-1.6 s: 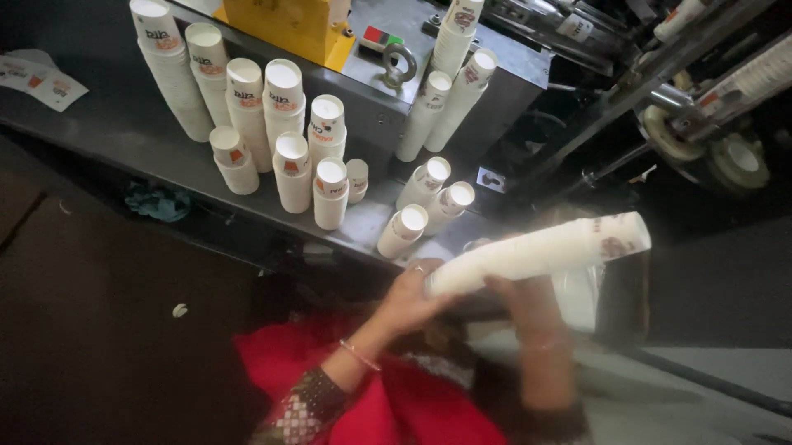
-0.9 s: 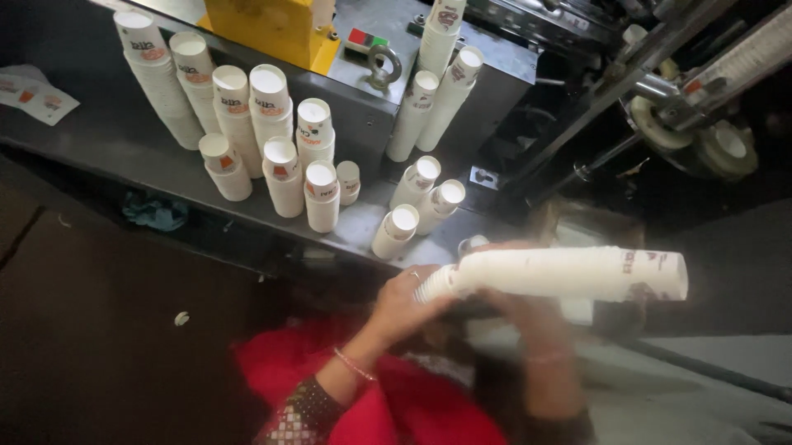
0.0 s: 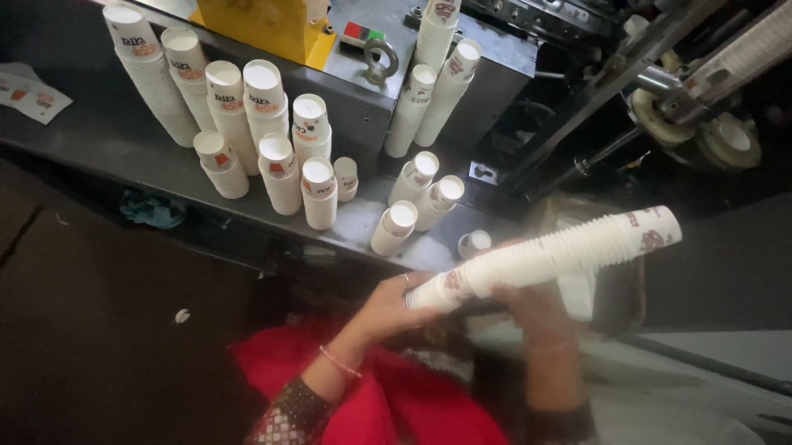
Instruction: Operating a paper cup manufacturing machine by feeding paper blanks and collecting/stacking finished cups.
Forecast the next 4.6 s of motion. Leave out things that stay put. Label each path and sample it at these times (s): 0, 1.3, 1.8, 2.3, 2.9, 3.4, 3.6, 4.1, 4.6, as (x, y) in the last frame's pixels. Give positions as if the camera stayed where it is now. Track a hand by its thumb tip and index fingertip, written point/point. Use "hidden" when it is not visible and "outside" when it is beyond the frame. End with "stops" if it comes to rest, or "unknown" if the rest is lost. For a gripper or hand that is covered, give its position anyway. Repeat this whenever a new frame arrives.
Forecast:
stack of white printed paper cups: (547, 256) (544, 249) (579, 264) (558, 299) (605, 298) (576, 250) (582, 250) (579, 285) (468, 256)
short stack of white paper cups: hidden (421, 285) (434, 295) hidden hidden (430, 277) (431, 275) hidden hidden
left hand: (440, 311)/(441, 281) (420, 286)/(421, 274) (417, 271)/(429, 287) (412, 256)/(436, 277) (439, 306)/(446, 271) (429, 295)/(431, 263) (435, 295)/(434, 261) (442, 300)/(440, 264) (428, 279)/(422, 251)
right hand: (495, 251)/(499, 235) (515, 278)/(519, 263) (514, 287)/(520, 271) (509, 292)/(515, 275) (491, 247)/(500, 223) (494, 254)/(499, 229) (491, 264)/(494, 237) (467, 267)/(470, 240) (446, 278)/(448, 253)

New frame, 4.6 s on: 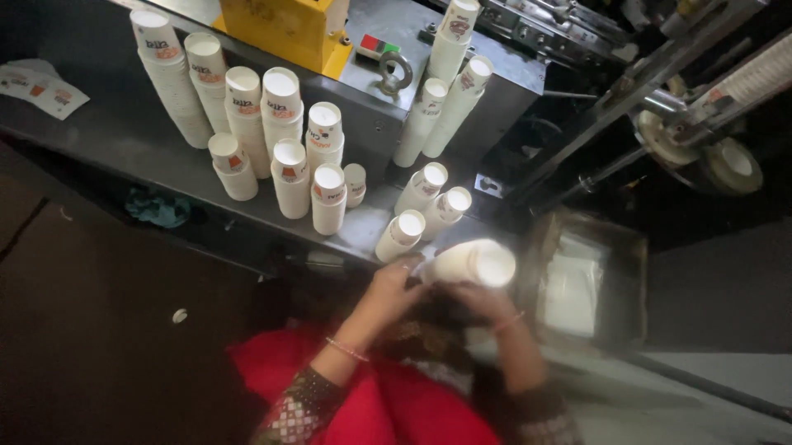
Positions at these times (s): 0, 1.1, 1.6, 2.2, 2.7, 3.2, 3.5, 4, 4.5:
stack of white printed paper cups: (470, 263) (467, 239) (477, 244) (468, 238) (533, 235) (426, 255) (426, 254) (426, 250) (460, 289)
left hand: (429, 284)/(424, 257) (416, 275)/(412, 277) (430, 270)/(430, 272) (428, 268)/(430, 282) (452, 256)/(456, 271) (378, 291)/(376, 293) (384, 294)/(381, 295) (396, 286)/(400, 281) (442, 313)/(436, 286)
right hand: (447, 285)/(450, 260) (445, 262)/(456, 231) (449, 266)/(456, 239) (440, 267)/(444, 235) (478, 257)/(495, 230) (409, 276)/(423, 256) (412, 276)/(424, 255) (436, 254)/(447, 226) (470, 288)/(476, 273)

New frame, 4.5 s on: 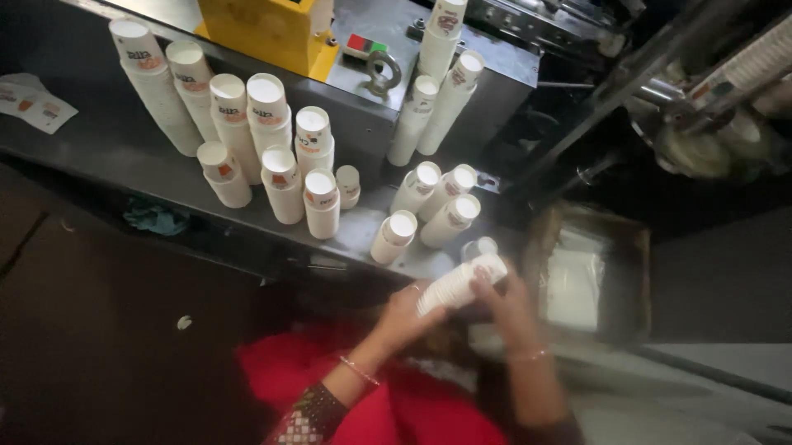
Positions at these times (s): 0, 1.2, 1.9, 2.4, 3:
stack of white printed paper cups: (462, 284) (457, 296) (454, 301) (486, 281) (453, 276)
left hand: (445, 308)/(438, 281) (427, 293)/(440, 306) (427, 302)/(446, 309) (439, 328)/(446, 301) (436, 295)/(440, 272)
right hand: (472, 282)/(478, 267) (463, 303)/(468, 264) (467, 303)/(461, 272) (485, 292)/(499, 258) (439, 297)/(444, 264)

